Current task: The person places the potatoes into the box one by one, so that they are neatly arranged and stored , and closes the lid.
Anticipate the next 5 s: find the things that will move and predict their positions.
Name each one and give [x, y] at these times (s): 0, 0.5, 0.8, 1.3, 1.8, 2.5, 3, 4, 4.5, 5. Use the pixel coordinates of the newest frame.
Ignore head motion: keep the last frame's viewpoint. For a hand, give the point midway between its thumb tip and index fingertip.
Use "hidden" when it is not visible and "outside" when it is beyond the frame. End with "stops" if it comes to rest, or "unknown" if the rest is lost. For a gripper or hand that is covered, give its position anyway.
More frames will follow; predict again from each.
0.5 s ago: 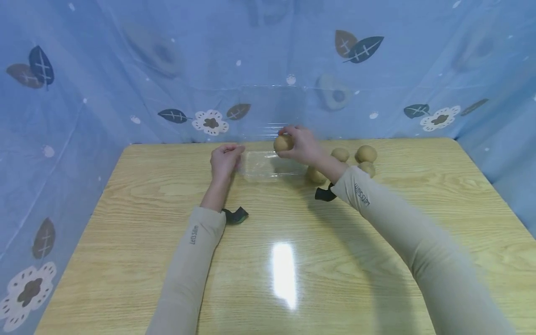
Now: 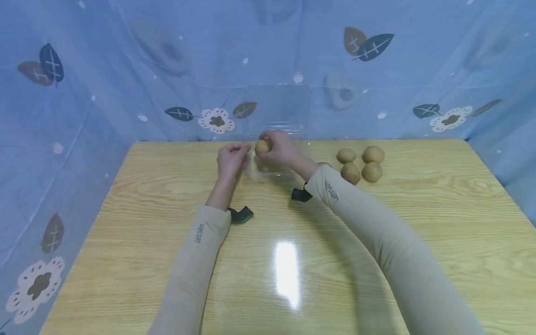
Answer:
small potato: [346, 155] [346, 155] [346, 155] [346, 155] [346, 155] [346, 155] [345, 155] [314, 134] [286, 142] [282, 148]
right hand: [260, 148] [258, 149] [258, 148] [258, 147] [284, 140] [332, 153] [345, 150] [312, 134] [283, 143] [280, 148]

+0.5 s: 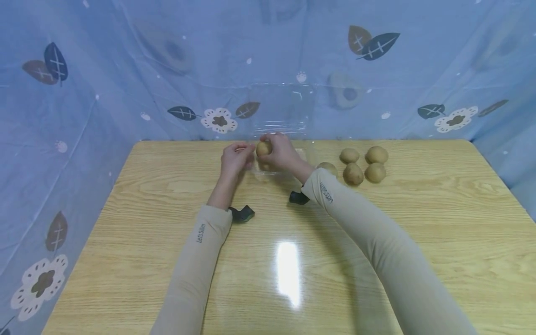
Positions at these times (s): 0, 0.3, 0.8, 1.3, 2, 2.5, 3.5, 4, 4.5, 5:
small potato: [349, 155] [349, 155] [349, 155] [349, 155] [349, 155] [348, 155] [317, 134] [289, 142] [285, 147] [282, 150]
right hand: [261, 148] [260, 148] [260, 147] [287, 139] [335, 153] [348, 151] [315, 134] [286, 143] [282, 148] [279, 149]

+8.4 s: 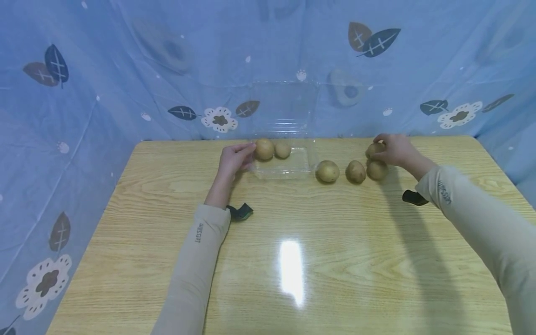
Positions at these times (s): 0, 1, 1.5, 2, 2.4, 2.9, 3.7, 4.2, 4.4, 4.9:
potato: [376, 151] [329, 130] [300, 139] [297, 146] stops
right hand: [376, 148] [326, 130] [298, 141] [295, 147] [294, 147] [294, 144] [324, 151] [330, 161] [327, 167] [324, 170]

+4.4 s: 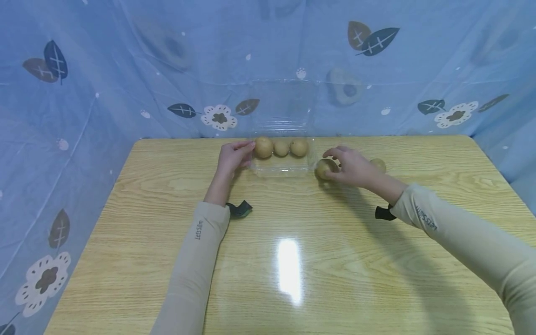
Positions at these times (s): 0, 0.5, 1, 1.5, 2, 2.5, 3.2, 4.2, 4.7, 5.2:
potato: [325, 169] [324, 170] [325, 170] [332, 154] [307, 150] [273, 155] [269, 157] [263, 158] stops
right hand: [326, 165] [323, 168] [323, 169] [331, 155] [304, 149] [269, 153] [266, 157] [259, 154] stops

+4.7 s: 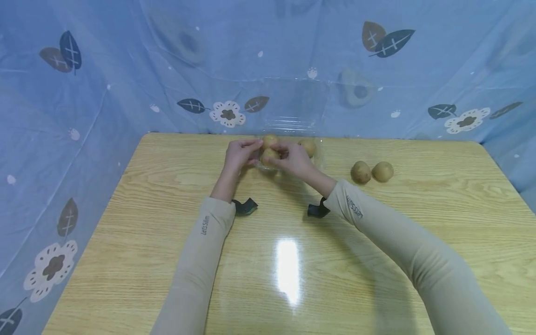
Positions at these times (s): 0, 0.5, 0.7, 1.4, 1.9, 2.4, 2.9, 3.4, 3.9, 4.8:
darker potato: [361, 172] [361, 172] [361, 172] [361, 172] [361, 172] [361, 172] [361, 171] [360, 171] [361, 164] [305, 149]
right hand: [269, 153] [269, 153] [269, 154] [305, 151] [346, 156] [359, 166] [359, 169] [356, 171] [357, 162] [300, 148]

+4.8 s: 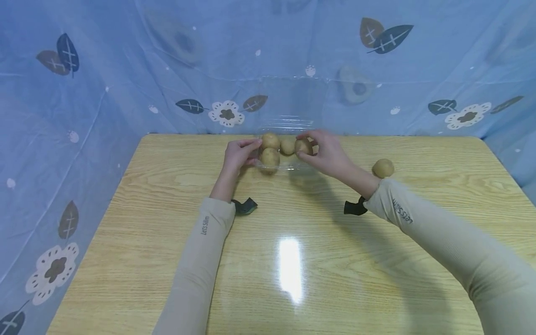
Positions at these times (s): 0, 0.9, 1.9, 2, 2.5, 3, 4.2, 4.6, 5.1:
darker potato: [304, 148] [286, 158] stops
right hand: [300, 147] [284, 155] [287, 152] [289, 151] [314, 147] [352, 153] [384, 164] stops

